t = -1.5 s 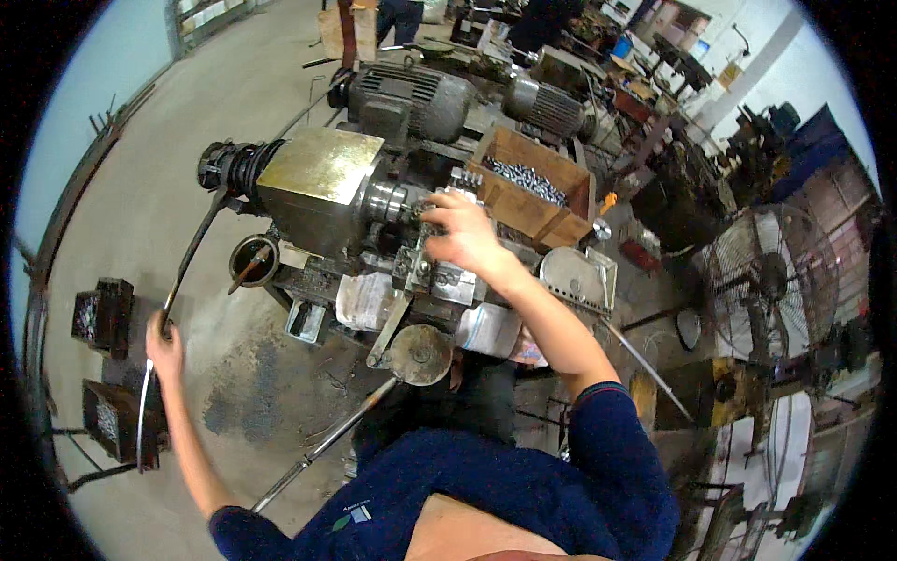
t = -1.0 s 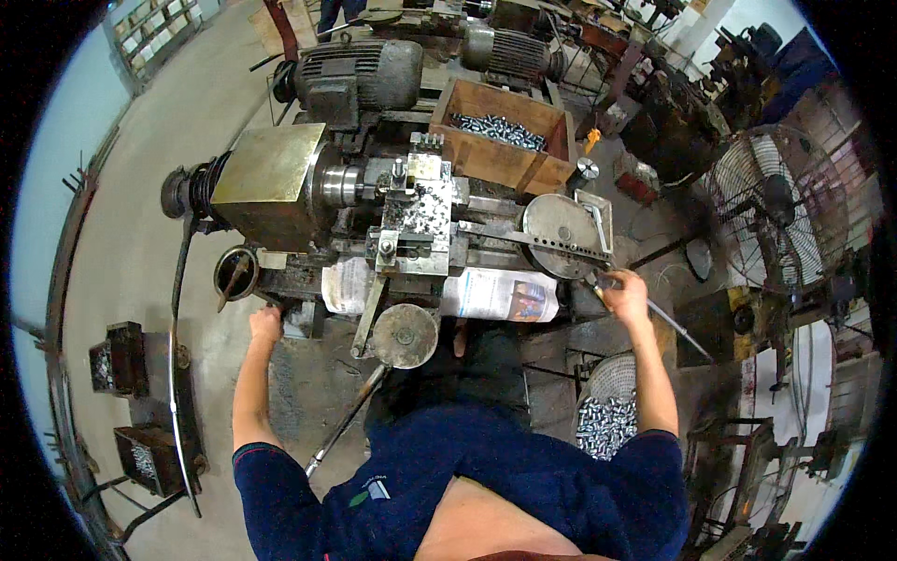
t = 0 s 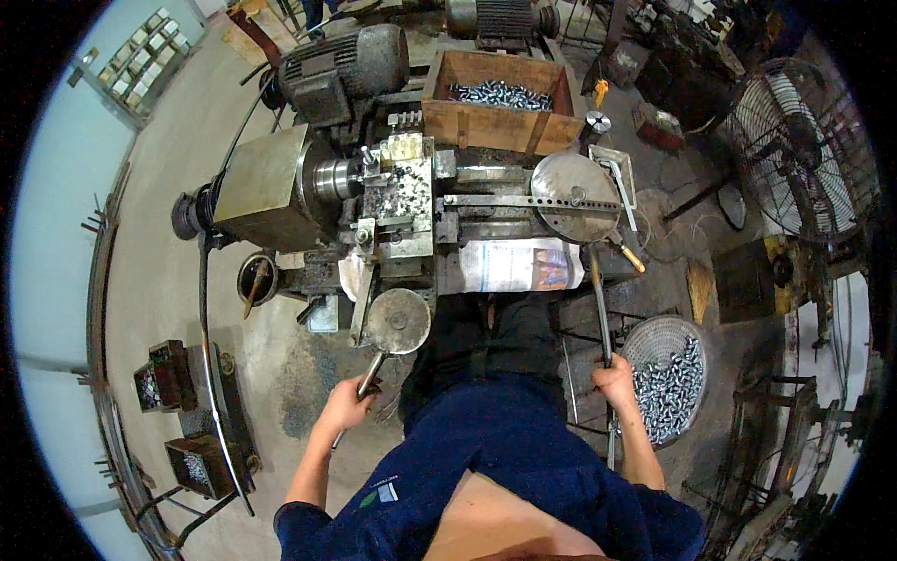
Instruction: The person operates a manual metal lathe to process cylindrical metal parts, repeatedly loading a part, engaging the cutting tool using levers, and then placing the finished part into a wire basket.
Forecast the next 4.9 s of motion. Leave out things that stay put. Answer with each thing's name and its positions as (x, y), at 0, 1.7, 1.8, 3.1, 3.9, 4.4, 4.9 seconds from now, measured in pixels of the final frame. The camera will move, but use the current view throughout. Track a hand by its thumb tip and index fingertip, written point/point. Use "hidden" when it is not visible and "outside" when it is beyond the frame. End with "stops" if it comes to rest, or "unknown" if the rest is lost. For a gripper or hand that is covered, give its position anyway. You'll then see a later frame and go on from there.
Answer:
long curved steel chuck lever: (205, 351) (205, 351) (205, 351) (210, 308) (221, 326) (212, 389) (212, 389)
slender steel carriage feed lever: (605, 337) (693, 270) stops
small cylindrical metal part: hidden hidden hidden hidden hidden (410, 282) (404, 299)
left hand: (376, 397)/(376, 386) (315, 319)/(306, 318) (304, 315)/(296, 312) (233, 354)/(236, 365) (238, 363)/(232, 366) (404, 299)/(392, 292) (385, 309)/(385, 318)
right hand: (599, 372)/(598, 364) (563, 242)/(560, 217) (479, 210)/(471, 182) (549, 245)/(565, 208) (667, 350)/(674, 346) (435, 335)/(421, 302) (414, 333)/(401, 317)

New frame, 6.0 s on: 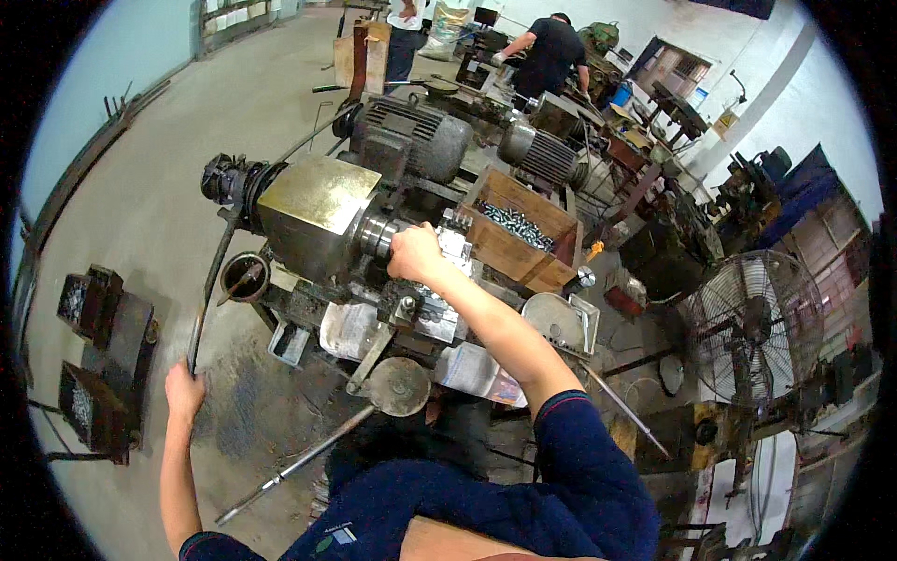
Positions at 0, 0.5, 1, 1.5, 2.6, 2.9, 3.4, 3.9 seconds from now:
long curved steel chuck lever: (199, 323) (165, 295) (175, 315) (175, 315) (175, 315) (175, 315) (175, 315) (177, 306)
slender steel carriage feed lever: (625, 407) (625, 407) (633, 413) (591, 422) (620, 416) stops
thick steel cross-slide lever: (301, 461) (301, 461) (301, 461) (301, 461) (313, 451) (318, 445) stops
small black switch handle: hidden hidden (267, 324) (286, 333) (286, 333) (269, 333) (278, 337) hidden
left hand: (187, 371)/(180, 370) (159, 320)/(155, 309) (257, 336)/(258, 333) (301, 416)/(300, 398) (330, 436)/(333, 426) (267, 338)/(257, 329) (281, 346)/(269, 343) (185, 294)/(179, 288)
right hand: (400, 268)/(404, 260) (414, 277)/(408, 257) (578, 383)/(584, 368) (590, 442)/(600, 442) (605, 415)/(620, 409) (564, 433)/(584, 416) (551, 426)/(556, 414) (411, 276)/(411, 256)

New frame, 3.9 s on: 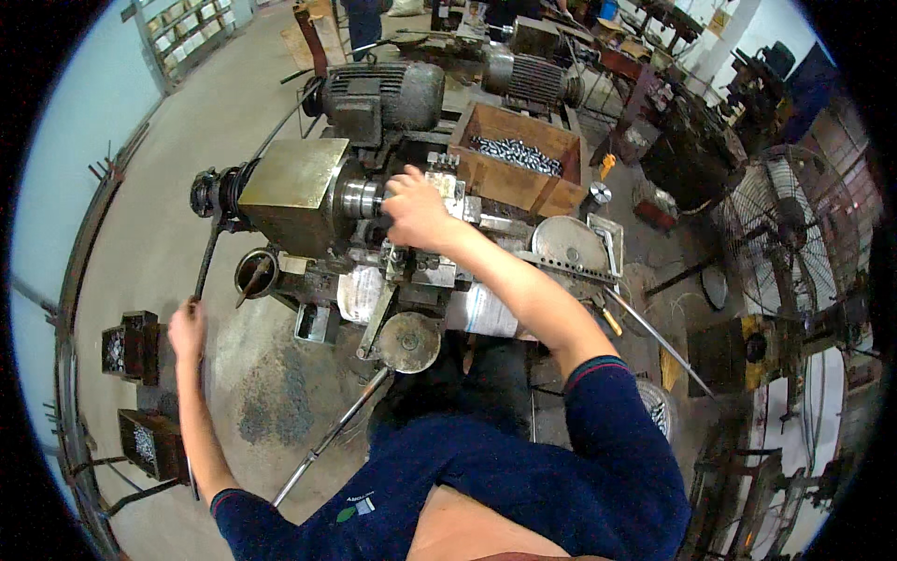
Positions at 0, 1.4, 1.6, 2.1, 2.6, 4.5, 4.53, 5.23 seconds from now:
long curved steel chuck lever: (193, 323) (213, 300) (212, 292) (213, 328) (217, 337) (218, 336) (218, 336) (177, 335)
small cylindrical metal part: hidden hidden (614, 428) (605, 424) (446, 308) (385, 199) stops
left hand: (202, 309)/(197, 306) (221, 338)/(223, 347) (219, 339)/(218, 348) (225, 350)/(222, 355) (397, 308)/(394, 304) (234, 374)/(219, 368) (234, 375)/(218, 368) (170, 366)/(168, 365)
right hand: (400, 231)/(396, 211) (647, 414)/(650, 414) (614, 428)/(619, 427) (605, 420)/(613, 421) (469, 357)/(459, 323) (394, 228)/(396, 218) stops

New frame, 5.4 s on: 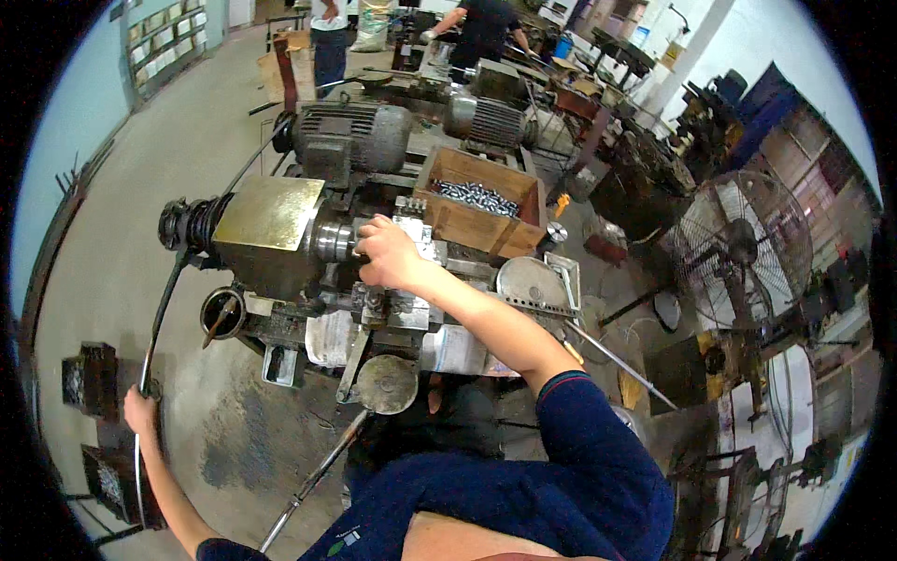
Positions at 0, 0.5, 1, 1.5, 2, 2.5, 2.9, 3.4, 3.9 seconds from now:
long curved steel chuck lever: (146, 372) (167, 373) (167, 373) (167, 373) (167, 373) (167, 373) (167, 373) (167, 373) (190, 380)
slender steel carriage feed lever: (624, 366) (631, 366) (618, 373) (553, 415) (596, 398) (626, 356) stops
thick steel cross-slide lever: (317, 475) (317, 475) (317, 475) (325, 456) (322, 470) stops
steel tool carriage: (401, 295) (401, 295) (393, 274) (397, 272) (407, 273) stops
small cylindrical metal part: (359, 244) (356, 246) (356, 246) (356, 246) (356, 246) (356, 246) (356, 246) (341, 242) (349, 246)
left hand: (142, 399)/(135, 387) (264, 377)/(258, 370) (272, 417)/(266, 405) (338, 459)/(335, 450) (332, 454)/(331, 447) (270, 367)/(256, 363) (275, 376)/(262, 372) (143, 364)/(135, 366) (203, 409)/(193, 415)
right hand: (371, 270)/(366, 256) (558, 330)/(560, 314) (618, 385)/(625, 382) (550, 451)/(553, 448) (599, 414)/(611, 413) (574, 383)/(592, 361) (567, 350)/(572, 333) (358, 270)/(357, 259) (365, 254)/(366, 240)

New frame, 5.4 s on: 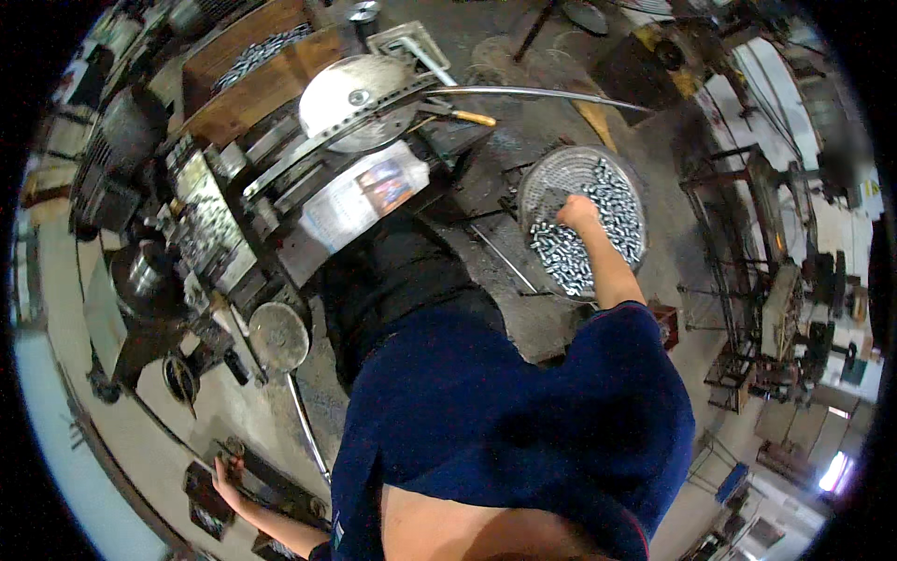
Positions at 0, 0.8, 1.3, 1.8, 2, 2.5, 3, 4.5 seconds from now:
long curved steel chuck lever: (182, 446) (186, 458) (186, 458) (186, 458) (186, 458) (196, 463) (201, 487) (204, 477)
slender steel carriage feed lever: (540, 93) (540, 93) (540, 93) (540, 93) (540, 93) (540, 93) (540, 93) (506, 180)
steel tool carriage: (207, 217) (207, 217) (207, 217) (207, 217) (207, 217) (207, 217) (207, 217) (243, 209)
small cylindrical metal part: (561, 215) (231, 322) (240, 330) (241, 274) (187, 229) (196, 213) (202, 207) (196, 229)
left hand: (216, 459)/(222, 454) (216, 340)/(229, 327) (226, 339)/(252, 351) (184, 433)/(187, 422) (223, 494)/(211, 491) (253, 469)/(252, 477) (238, 505)/(233, 505) (286, 434)/(285, 432)
right hand: (561, 215)/(569, 207) (281, 356)/(258, 352) (276, 367)/(274, 352) (218, 323)/(202, 313) (187, 272)/(180, 261) (187, 258)/(181, 249) (179, 256)/(179, 246) (524, 207)/(532, 197)

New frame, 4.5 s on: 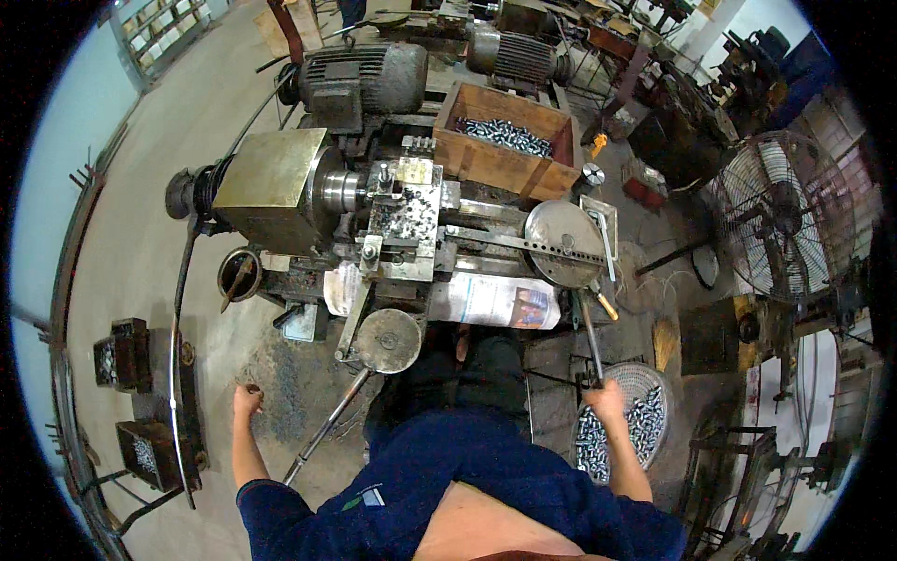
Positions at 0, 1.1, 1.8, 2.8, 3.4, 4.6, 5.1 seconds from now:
long curved steel chuck lever: (175, 344) (175, 344) (175, 344) (205, 320) (201, 321) (205, 325) (205, 329)
slender steel carriage feed lever: (598, 367) (666, 319) stops
steel tool carriage: (404, 220) (408, 221) (422, 216) stops
small cylindrical metal part: (367, 194) (367, 194) (373, 182) (517, 138) hidden hidden hidden
left hand: (259, 388)/(259, 385) (292, 326)/(282, 324) (162, 325)/(159, 322) (221, 343)/(222, 346) stops
right hand: (591, 394)/(600, 391) (645, 315)/(661, 305) (375, 227)/(373, 212) (507, 153)/(516, 141) (635, 404)/(639, 408) (617, 407)/(619, 410) (621, 402)/(624, 405)

